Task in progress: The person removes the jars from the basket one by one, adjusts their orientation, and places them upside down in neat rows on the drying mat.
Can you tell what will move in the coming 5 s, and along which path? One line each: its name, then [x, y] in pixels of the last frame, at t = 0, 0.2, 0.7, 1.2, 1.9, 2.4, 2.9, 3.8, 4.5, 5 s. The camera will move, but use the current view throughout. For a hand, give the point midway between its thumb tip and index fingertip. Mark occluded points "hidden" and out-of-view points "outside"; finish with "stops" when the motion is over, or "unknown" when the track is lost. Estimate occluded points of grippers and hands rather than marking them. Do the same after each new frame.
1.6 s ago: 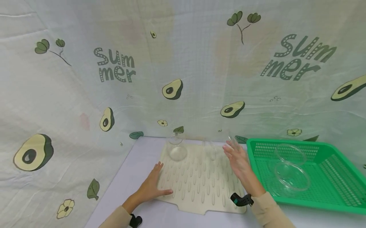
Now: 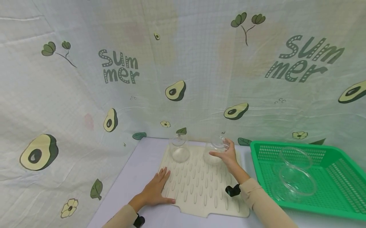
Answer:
right hand: [220, 147] [220, 147] [217, 147] [217, 147] [223, 138] [232, 132] [249, 128] [290, 134] [312, 154] [317, 168]

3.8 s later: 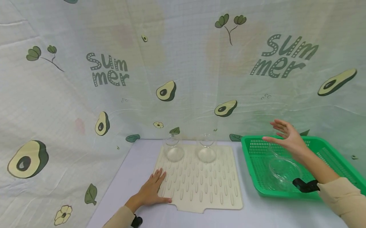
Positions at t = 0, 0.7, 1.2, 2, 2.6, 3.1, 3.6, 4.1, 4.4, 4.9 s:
right hand: [275, 128] [296, 145] [301, 158] [298, 171] [296, 173] [294, 174] [290, 173] [290, 173] [291, 172] [294, 168]

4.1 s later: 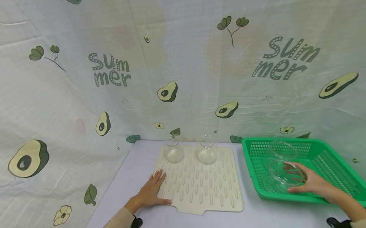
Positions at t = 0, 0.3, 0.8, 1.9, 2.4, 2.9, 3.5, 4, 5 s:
clear plastic jar: [283, 177] [284, 176] [288, 175] [297, 160] [298, 156] [288, 153] [267, 155] [250, 156] [223, 159]
right hand: [291, 175] [291, 174] [295, 171] [309, 154] [309, 149] [299, 147] [275, 150] [254, 154] [227, 161]

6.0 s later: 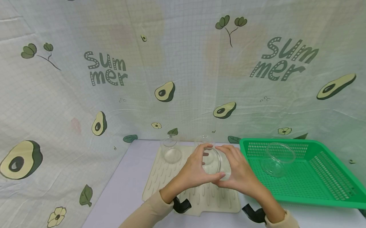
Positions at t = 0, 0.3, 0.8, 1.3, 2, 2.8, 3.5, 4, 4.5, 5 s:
clear plastic jar: [218, 164] [217, 164] [217, 161] [216, 158] [218, 154] [222, 155] [219, 155] [216, 155] [207, 155] [199, 157]
left hand: [220, 161] [218, 161] [213, 158] [211, 156] [210, 152] [211, 155] [206, 156] [196, 158] [179, 162] [169, 171]
right hand: [216, 166] [215, 168] [222, 162] [234, 155] [236, 155] [231, 156] [228, 155] [226, 154] [219, 152] [210, 153]

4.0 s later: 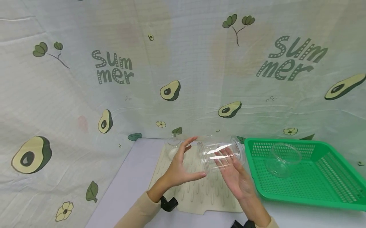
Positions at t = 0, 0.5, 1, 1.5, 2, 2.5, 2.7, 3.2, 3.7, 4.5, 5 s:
clear plastic jar: [221, 155] [213, 154] [204, 156] [195, 159] [185, 164] [178, 167] [176, 168] [173, 170] [170, 173] stops
left hand: [201, 157] [184, 161] [173, 169] [169, 175] [166, 180] [165, 183] [165, 185] stops
right hand: [231, 153] [224, 151] [215, 153] [201, 156] [190, 160] [182, 163] [179, 164] [174, 166] [172, 169] [175, 165] [182, 155]

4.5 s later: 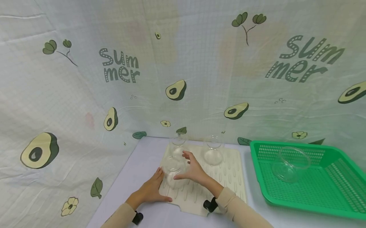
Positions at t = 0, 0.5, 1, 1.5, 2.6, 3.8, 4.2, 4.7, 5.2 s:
right hand: [179, 166] [186, 156] [201, 143] [224, 135] [301, 133] [312, 150] [307, 158] [303, 161] [301, 163]

